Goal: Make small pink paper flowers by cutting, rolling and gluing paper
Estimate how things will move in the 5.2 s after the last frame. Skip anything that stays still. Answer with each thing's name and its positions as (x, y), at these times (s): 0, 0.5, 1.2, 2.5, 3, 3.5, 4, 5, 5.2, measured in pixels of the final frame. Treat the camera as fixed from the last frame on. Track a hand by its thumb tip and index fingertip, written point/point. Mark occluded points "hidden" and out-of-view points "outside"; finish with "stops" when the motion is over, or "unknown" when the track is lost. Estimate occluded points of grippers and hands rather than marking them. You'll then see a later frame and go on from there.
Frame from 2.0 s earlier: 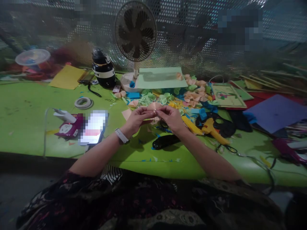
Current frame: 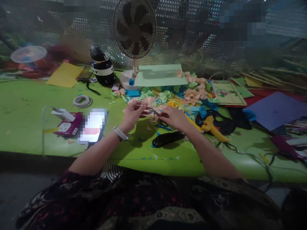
pink paper flower: (150, 102) (151, 103) (155, 112) (155, 103) (157, 103) stops
black-handled scissors: (159, 116) (159, 115) (165, 122) stops
left hand: (149, 104)/(145, 106) (149, 104)/(146, 106) (156, 120)/(153, 115) (153, 109)/(149, 107) stops
right hand: (160, 117)/(161, 118) (159, 117)/(158, 119) (158, 118)/(158, 119) (156, 113)/(157, 112) (155, 114)/(155, 113) (156, 112)/(156, 112) (157, 111)/(158, 112) stops

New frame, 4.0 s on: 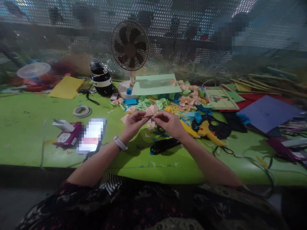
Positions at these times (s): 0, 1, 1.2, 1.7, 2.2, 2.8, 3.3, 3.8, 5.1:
left hand: (150, 119)/(147, 115) (150, 119)/(147, 116) (150, 119)/(147, 116) (150, 120)/(148, 117) (150, 119)/(147, 115) (151, 121)/(147, 116) (150, 120)/(146, 116) (151, 121)/(147, 116) (153, 123)/(153, 121)

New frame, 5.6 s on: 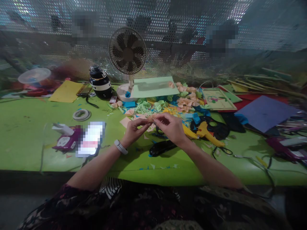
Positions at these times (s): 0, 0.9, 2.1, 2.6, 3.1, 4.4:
left hand: (151, 125)/(151, 123) (151, 125)/(151, 124) (151, 126)/(152, 124) (150, 127)/(153, 126) (148, 124)/(149, 123) (146, 118)/(145, 120)
right hand: (155, 120)/(154, 120) (155, 120)/(155, 120) (157, 120)/(157, 116) (156, 119)/(155, 118) (161, 115)/(159, 114) (155, 118)/(154, 115)

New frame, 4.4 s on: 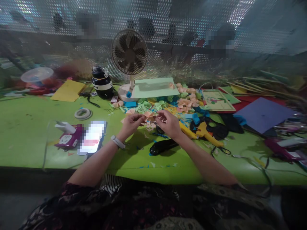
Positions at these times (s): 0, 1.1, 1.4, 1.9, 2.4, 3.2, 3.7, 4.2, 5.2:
pink paper flower: (150, 115) (150, 117) (150, 116) (163, 104) (184, 103) hidden hidden hidden hidden
small folded pink paper piece: (130, 111) (130, 111) (130, 111) (130, 111) (130, 111) (130, 111) (133, 109) (139, 133) (139, 133)
left hand: (147, 117)/(146, 119) (147, 119)/(145, 123) (147, 117)/(144, 122) (145, 115)/(140, 125) (130, 104)/(128, 114) (114, 96)/(116, 107) (117, 97)/(118, 108) (123, 100)/(123, 109) (128, 116)/(127, 113)
right hand: (156, 118)/(155, 115) (155, 119)/(152, 116) (155, 117)/(156, 119) (169, 106)/(169, 109) (179, 107)/(176, 110) (138, 110)/(134, 107) (140, 106)/(137, 107) (147, 125)/(144, 124) (166, 126)/(166, 127)

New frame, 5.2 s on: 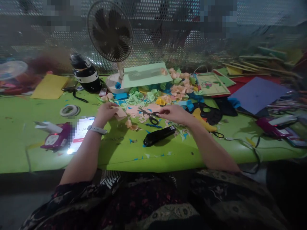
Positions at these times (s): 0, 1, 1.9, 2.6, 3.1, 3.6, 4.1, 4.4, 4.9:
black-handled scissors: (151, 116) (152, 116) (156, 114) (153, 106) (151, 106) (151, 103) (149, 115) (147, 116) (146, 116)
pink paper rectangle: (120, 113) (124, 100) (129, 100) (142, 111) (142, 112) (139, 110) (127, 102) (126, 101) (121, 99)
left hand: (119, 109)/(118, 106) (124, 101)/(120, 97) (128, 102)/(126, 102) (140, 112)/(139, 111) (140, 109)/(141, 111) (141, 110)/(141, 113) (131, 101)/(132, 106) (128, 100)/(129, 105) (123, 98)/(126, 101)
right hand: (159, 116)/(160, 116) (158, 122)/(160, 119) (161, 120)/(162, 118) (150, 110)/(157, 99) (148, 113)/(154, 96) (148, 111)/(153, 99) (144, 121)/(146, 113) (143, 122)/(145, 115) (141, 123)/(145, 116)

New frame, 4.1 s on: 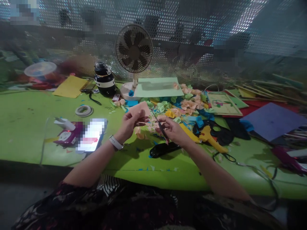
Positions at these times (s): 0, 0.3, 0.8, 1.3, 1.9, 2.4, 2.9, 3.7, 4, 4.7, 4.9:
pink paper rectangle: (140, 110) (139, 110) (135, 107) (140, 111) (145, 117) (138, 111) (140, 113) (140, 113) (140, 113) (141, 115) (142, 116)
left hand: (144, 111)/(144, 114) (142, 109)/(142, 113) (137, 106)/(138, 109) (143, 110)/(142, 114) (150, 118)/(148, 120) (144, 112)/(143, 113) (146, 114)/(146, 117) (146, 114)/(145, 116) (145, 113)/(145, 115) (147, 115)/(146, 117) (148, 116)/(148, 118)
right hand: (154, 131)/(156, 123) (153, 132)/(155, 125) (151, 133)/(155, 126) (151, 133)/(155, 126) (154, 130)/(156, 125) (152, 134)/(155, 128) (152, 134)/(154, 127) (152, 134)/(156, 129) stops

